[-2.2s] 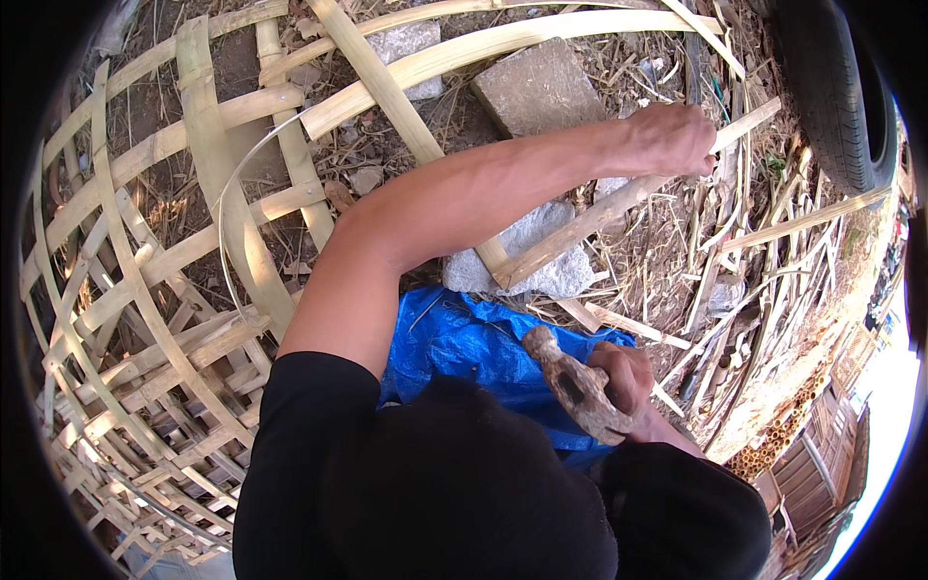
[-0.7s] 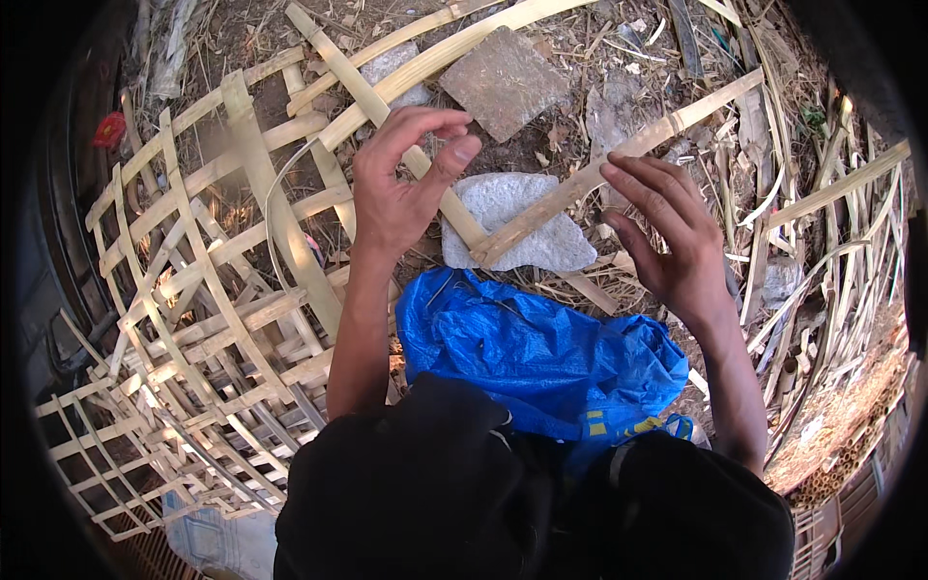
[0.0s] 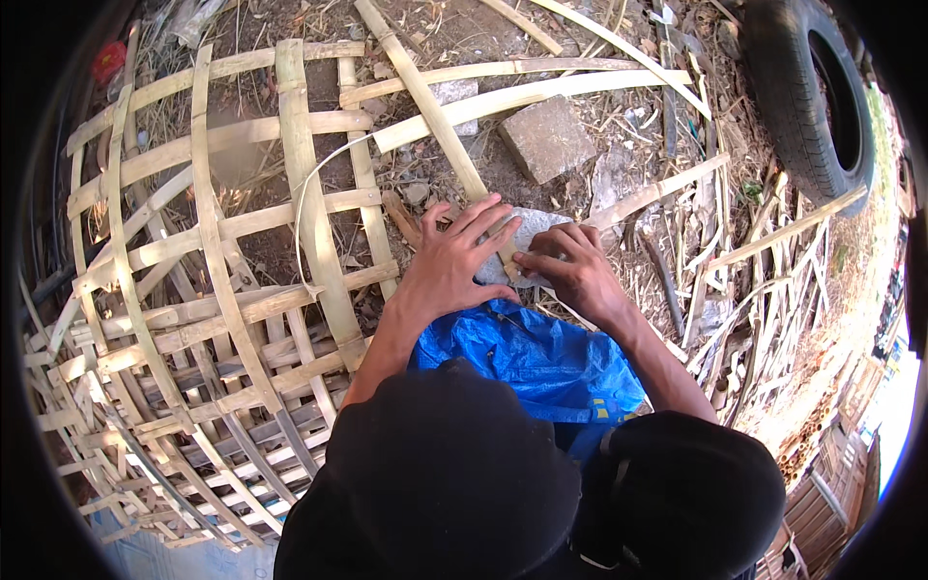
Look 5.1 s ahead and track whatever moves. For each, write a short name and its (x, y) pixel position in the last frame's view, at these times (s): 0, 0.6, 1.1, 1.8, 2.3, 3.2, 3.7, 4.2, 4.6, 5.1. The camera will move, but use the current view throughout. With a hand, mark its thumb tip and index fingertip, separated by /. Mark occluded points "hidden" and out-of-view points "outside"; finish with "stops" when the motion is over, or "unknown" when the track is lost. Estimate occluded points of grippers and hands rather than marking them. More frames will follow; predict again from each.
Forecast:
brownish bamboo strip: (626, 207) (649, 207) (712, 292) (531, 128) (531, 136) outside (618, 179) (595, 26) (596, 95) (527, 207)
pale yellow bamboo strip: (435, 119) (398, 133) (455, 226) (380, 224) (385, 261) outside (643, 136) (863, 366) (814, 233) (664, 285)
flat white stone: (525, 241) (525, 241) (525, 241) (525, 241) (519, 239) (653, 193) stops
left hand: (516, 299)/(521, 227) (478, 256)/(486, 230) (555, 259)/(527, 265) (493, 228)/(459, 240) (493, 246)/(487, 191) (781, 27)/(762, 10) (713, 144)/(684, 124) (758, 36)/(725, 34) (746, 51)/(696, 44) (637, 150)/(600, 151)
right hand: (547, 279)/(521, 260) (542, 267)/(519, 254) (629, 356)/(617, 326) (578, 246)/(561, 220) (542, 297)/(565, 235) (667, 281)/(661, 234) (723, 205)/(692, 185) unknown

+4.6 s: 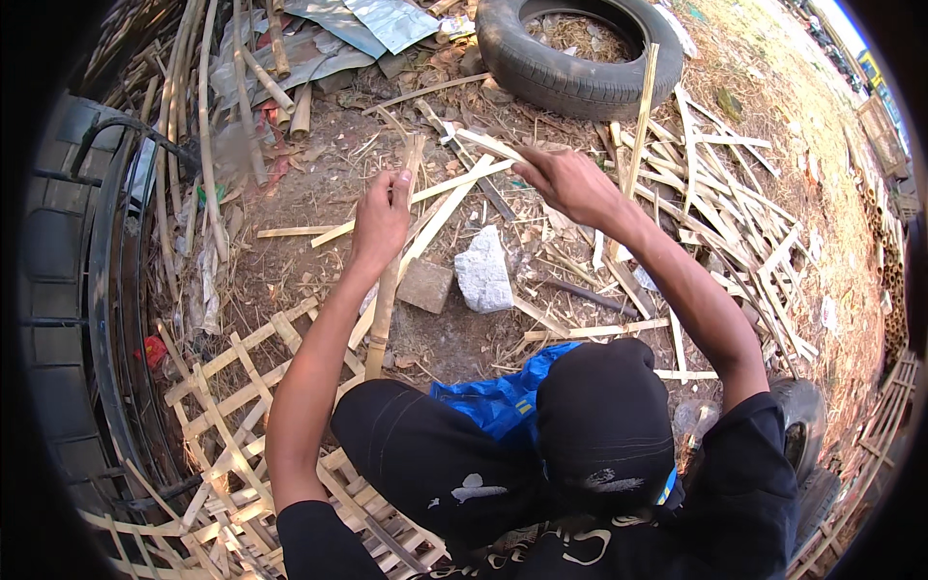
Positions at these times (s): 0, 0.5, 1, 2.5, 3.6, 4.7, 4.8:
claw hammer: (577, 291) (577, 291) (577, 291) hidden hidden (564, 305) (572, 309)
brownish bamboo strip: (392, 261) (425, 334) (445, 329) (428, 335) (434, 339) (433, 351) (428, 359)
pale yellow bamboo strip: (558, 177) (564, 296) (548, 292) (568, 272) (573, 266) stops
left hand: (406, 171)/(399, 192) (456, 253)/(445, 271) (465, 261)/(456, 279) (471, 273)/(474, 248) (481, 265)/(476, 240) (488, 259)/(482, 237) (488, 256)/(483, 239)
right hand: (517, 167)/(527, 163) (497, 282)/(486, 256) (508, 279)/(495, 254) (519, 269)/(503, 244) (521, 264)/(501, 244) (573, 313)/(578, 304) (571, 318)/(587, 317)

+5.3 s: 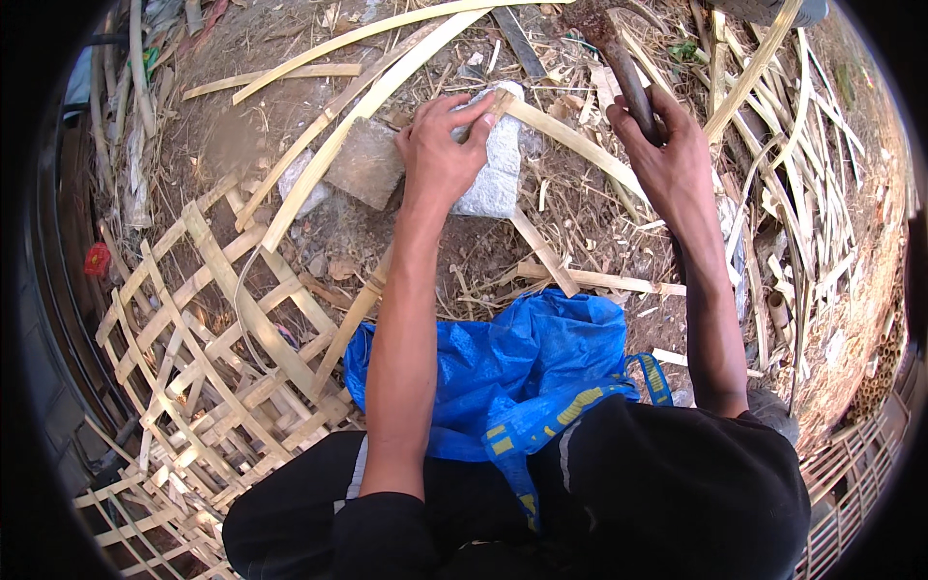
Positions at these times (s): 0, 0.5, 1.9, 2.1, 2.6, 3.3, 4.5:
claw hammer: (635, 94) (602, 141) (574, 149) (571, 146) (578, 151) (583, 156) (580, 160)
brownish bamboo strip: (386, 267) (386, 268) (411, 229) (409, 233) (418, 253) (424, 243) (422, 252)
pale yellow bamboo strip: (624, 174) (614, 183) (593, 235) (593, 234) (601, 229) (609, 230) (598, 239)
left hand: (490, 120)/(493, 99) (489, 121)/(493, 99) (469, 127)/(452, 134) (465, 125)/(451, 134) (466, 142)/(441, 150) (482, 129)/(460, 119) (487, 144)/(466, 134)
right hand: (617, 116)/(628, 122) (551, 130)/(575, 146) (524, 130)/(562, 149) (523, 132)/(555, 146) (521, 137)/(563, 154) stops

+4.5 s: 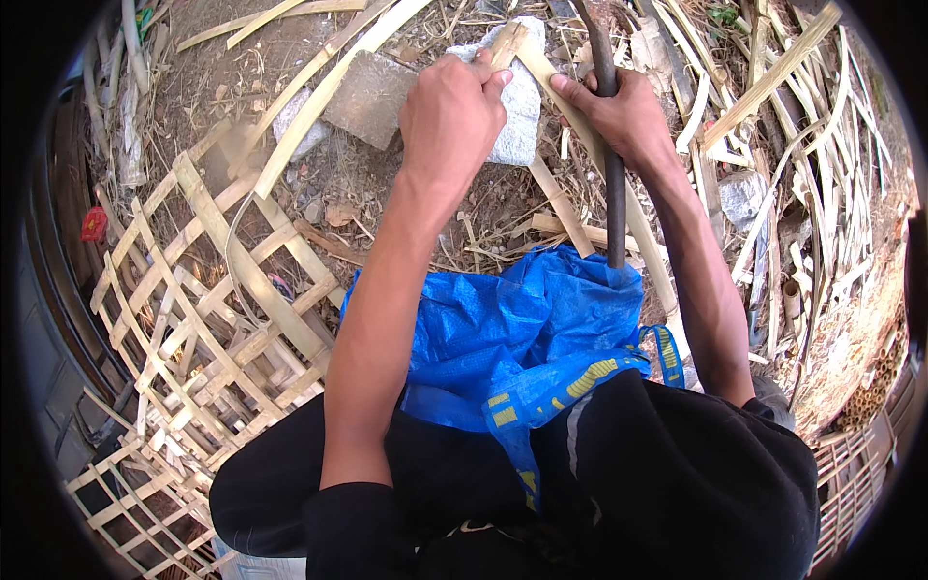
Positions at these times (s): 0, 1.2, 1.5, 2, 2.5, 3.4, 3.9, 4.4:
claw hammer: (609, 109) (600, 107) (603, 105) (630, 89) (617, 84) (593, 76) (646, 94) (576, 37)
brownish bamboo strip: (428, 196) (497, 59) (507, 49) (509, 49) (513, 49) (513, 51) (511, 59) (408, 230)
pale yellow bamboo strip: (624, 196) (595, 185) (597, 183) (593, 175) (593, 175) (593, 175) (593, 175) (604, 168)
left hand: (506, 81)/(483, 70) (502, 79)/(489, 57) (506, 78)/(492, 53) (502, 76)/(491, 61) (505, 79)/(503, 53) (511, 81)/(506, 57) stops
right hand: (551, 80)/(590, 105) (550, 92)/(583, 117) (549, 89)/(584, 115) (608, 82)/(618, 48) (605, 84)/(615, 27) (615, 107)/(609, 45) (624, 118)/(643, 54) (526, 56)/(569, 48)

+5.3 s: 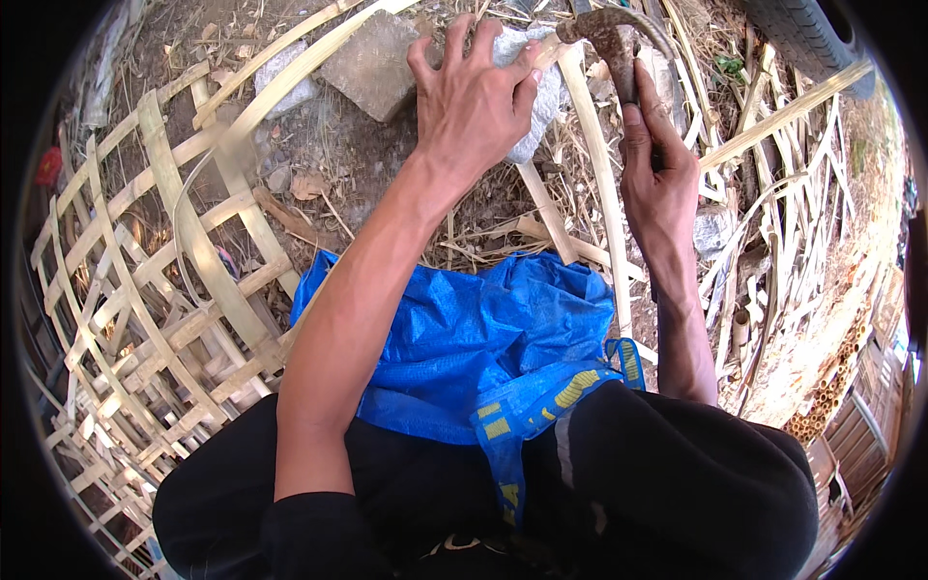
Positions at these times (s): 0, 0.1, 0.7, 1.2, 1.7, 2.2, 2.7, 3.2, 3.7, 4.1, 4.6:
claw hammer: (632, 94) (672, 101) (589, 122) (592, 101) (662, 123) (672, 110) (668, 124) (635, 149) (624, 145) (608, 163) (654, 143)
brownish bamboo strip: (539, 55) (529, 58) (356, 239) (364, 231) (371, 226) (367, 232) (379, 213) (400, 211) (366, 216) (398, 223) (389, 250)
pale yellow bamboo strip: (606, 181) (606, 181) (606, 181) (606, 181) (606, 181) (606, 181) (606, 181) (619, 185) (600, 185) (576, 194) (582, 198)
left hand: (526, 79)/(526, 55) (525, 79)/(524, 54) (526, 81)/(528, 55) (523, 83)/(531, 55) (529, 83)/(527, 57) (534, 78)/(531, 53) (531, 78)/(526, 51) (516, 104)/(506, 73) (453, 125)/(441, 96) (454, 136)/(440, 112) (450, 139)/(442, 129)
right hand: (642, 117)/(657, 70) (664, 124)/(690, 74) (605, 151)/(607, 105) (595, 142)/(593, 94) (639, 140)/(659, 100) (645, 118)/(659, 77) (631, 121)/(653, 116) (597, 153)/(613, 179) (578, 150)/(595, 173) (564, 163)/(575, 190) (612, 132)/(644, 101)

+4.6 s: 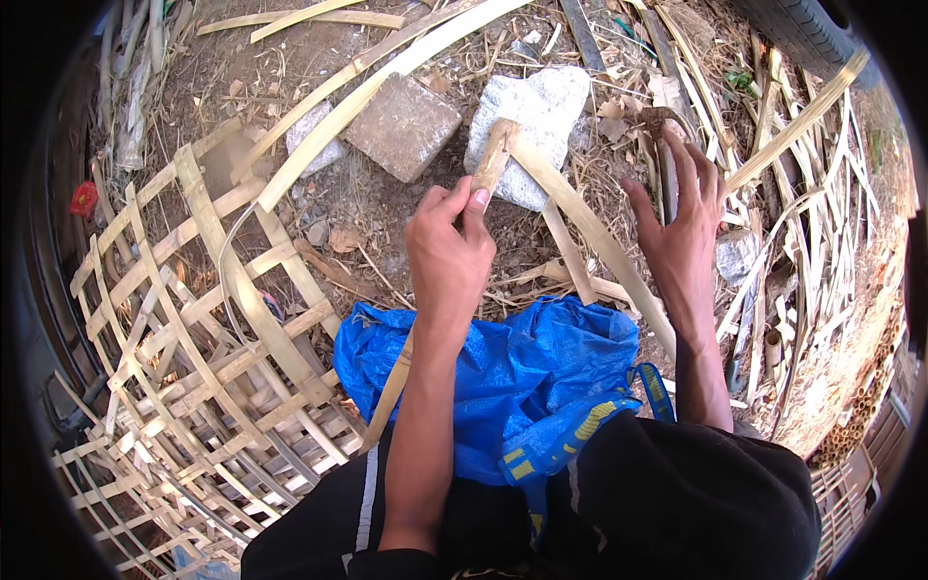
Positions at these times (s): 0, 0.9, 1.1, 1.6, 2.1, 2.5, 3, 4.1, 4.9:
claw hammer: (668, 188) (649, 215) (649, 215) (649, 215) (649, 215) (649, 215) (649, 215) (685, 211) (614, 182)
brownish bamboo strip: (428, 297) (424, 328) (428, 321) (429, 309) (426, 305) (428, 310) stops
pale yellow bamboo strip: (606, 244) (600, 247) (594, 235) (588, 239) (583, 239) (585, 237) (585, 247) stops
left hand: (480, 193)/(473, 182) (486, 185)/(482, 200) (489, 185)/(481, 201) (489, 186)/(483, 203) (485, 182)/(479, 198) stops
right hand: (632, 177)/(661, 142) (526, 119)/(522, 110) (524, 126)/(519, 112) (532, 170)/(533, 146) (531, 168)/(532, 146) (532, 166)/(532, 146) (532, 161)/(536, 144) (686, 190)/(682, 200) (640, 234)/(639, 170)

